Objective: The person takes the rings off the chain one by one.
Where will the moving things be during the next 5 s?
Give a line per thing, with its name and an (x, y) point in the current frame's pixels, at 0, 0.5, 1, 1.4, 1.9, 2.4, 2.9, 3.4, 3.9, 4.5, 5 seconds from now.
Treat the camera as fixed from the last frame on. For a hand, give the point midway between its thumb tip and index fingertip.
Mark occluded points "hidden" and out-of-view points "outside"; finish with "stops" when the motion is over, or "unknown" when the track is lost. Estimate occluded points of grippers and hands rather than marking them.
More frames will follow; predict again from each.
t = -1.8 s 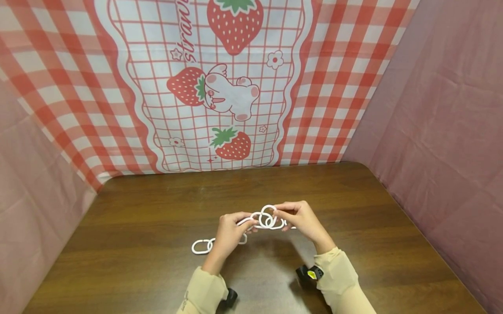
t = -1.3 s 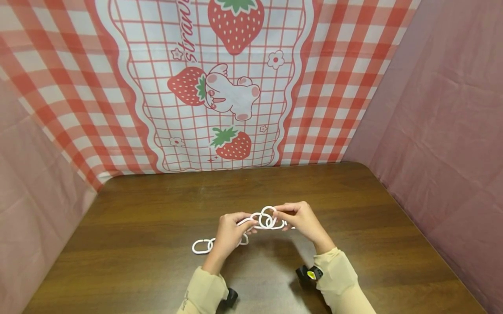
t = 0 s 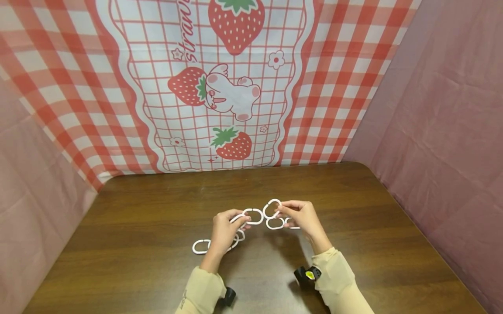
white plastic ring chain: (234, 236) (234, 237) (233, 237) (234, 237) (234, 237) (234, 236) (234, 236) (235, 236) (239, 236) (243, 237) (245, 237)
white plastic C-ring: (272, 208) (267, 217) (261, 222) (259, 227) stops
white plastic C-ring: (252, 216) (251, 216) (251, 215) (252, 215) (252, 215) (252, 215) (252, 215) (253, 213) (260, 208) (267, 206) (270, 207)
right hand: (283, 206) (277, 214) (271, 220) (270, 224) (269, 227) (270, 227) (266, 221) (264, 216) (270, 209) (279, 203) (280, 202)

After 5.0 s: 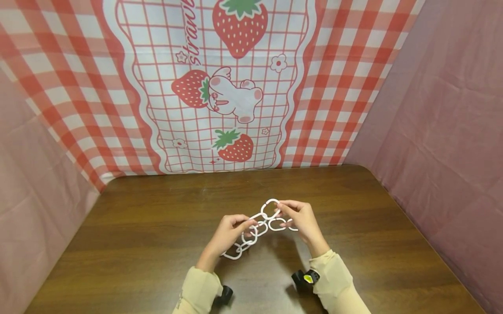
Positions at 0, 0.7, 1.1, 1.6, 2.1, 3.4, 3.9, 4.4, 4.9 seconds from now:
white plastic C-ring: (271, 208) (270, 209) (267, 210) (263, 211) (261, 210) (269, 220) (272, 220) (274, 220) (276, 218)
white plastic C-ring: (257, 218) (263, 224) (263, 226) (259, 223) stops
right hand: (282, 204) (281, 204) (278, 206) (274, 208) (272, 209) (276, 213) (278, 212) (279, 212) (283, 209)

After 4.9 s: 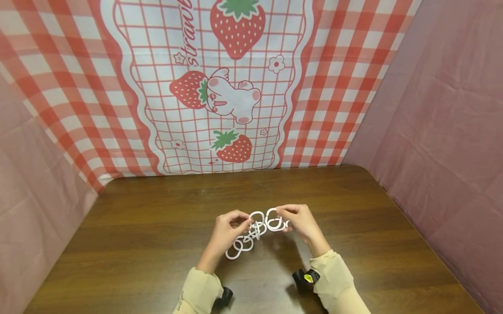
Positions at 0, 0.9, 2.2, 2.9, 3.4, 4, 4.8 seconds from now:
white plastic C-ring: (274, 218) (313, 219) (312, 226) stops
left hand: (257, 220) (258, 220) (258, 221) (259, 222) (263, 224) (266, 222) (270, 230)
right hand: (282, 210) (321, 218) (323, 228) (291, 210) (272, 217) (270, 217) (274, 211)

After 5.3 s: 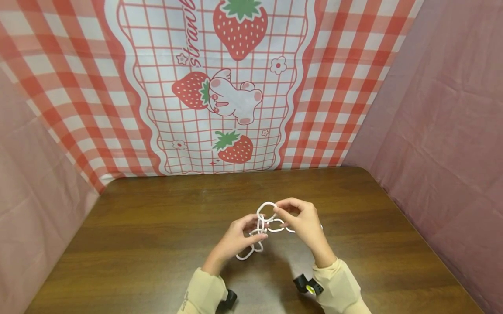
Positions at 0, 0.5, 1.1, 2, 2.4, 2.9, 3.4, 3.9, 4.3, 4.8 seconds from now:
white plastic ring chain: (257, 235) (255, 230) (263, 231) (259, 229) (259, 230) (259, 230) (254, 227) (247, 225) (239, 223) (233, 221)
white plastic C-ring: (266, 211) (269, 208) (269, 207) (266, 207) (267, 206) (270, 205) (267, 205) (253, 217) (242, 225) (238, 231)
white plastic C-ring: hidden (260, 218) (266, 220) (262, 216) (263, 217) (263, 216) (256, 210) (248, 209) (239, 208) (234, 207)
left hand: (271, 226) (266, 220) (266, 222) (261, 219) (262, 219) (262, 220) (256, 215) (247, 214) (239, 212) (234, 211)
right hand: (279, 207) (282, 205) (282, 205) (280, 208) (281, 208) (283, 206) (280, 207) (264, 216) (254, 225) (250, 229)

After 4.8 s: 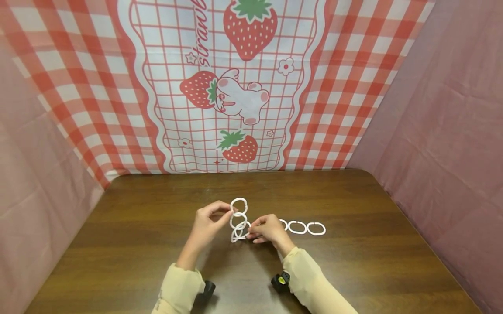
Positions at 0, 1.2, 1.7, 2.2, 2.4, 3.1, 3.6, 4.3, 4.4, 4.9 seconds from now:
white plastic ring chain: (238, 221) (239, 223) (241, 232) (243, 230) (241, 231) (241, 233) (236, 231) (235, 232) (235, 232) (237, 236)
white plastic C-ring: (239, 207) (241, 209) (244, 216) (242, 217) (243, 217) (252, 210) (257, 207) (256, 214) (255, 214) (251, 214)
left hand: (239, 211) (241, 213) (244, 218) (252, 225) (256, 228) (251, 229) (241, 220) (243, 218) stops
right hand: (254, 228) (258, 207) (251, 208) (252, 210) (253, 210) (263, 204) (270, 203) (268, 210) (267, 211) (262, 213)

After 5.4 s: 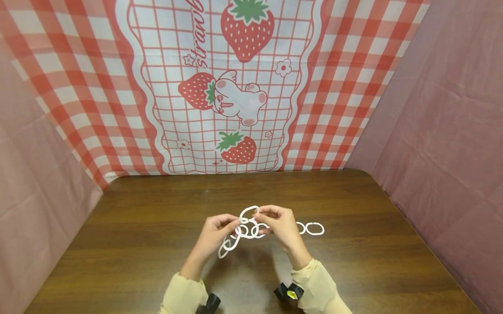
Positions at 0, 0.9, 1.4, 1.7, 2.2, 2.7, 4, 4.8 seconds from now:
white plastic ring chain: (235, 237) (235, 237) (233, 234) (232, 233) (233, 235) (234, 236) (238, 239) (238, 227)
white plastic C-ring: (249, 215) (259, 210) (270, 223) (268, 235) (267, 244) stops
right hand: (260, 214) (270, 211) (282, 222) (280, 235) (280, 243) (278, 237) (259, 223) (267, 216)

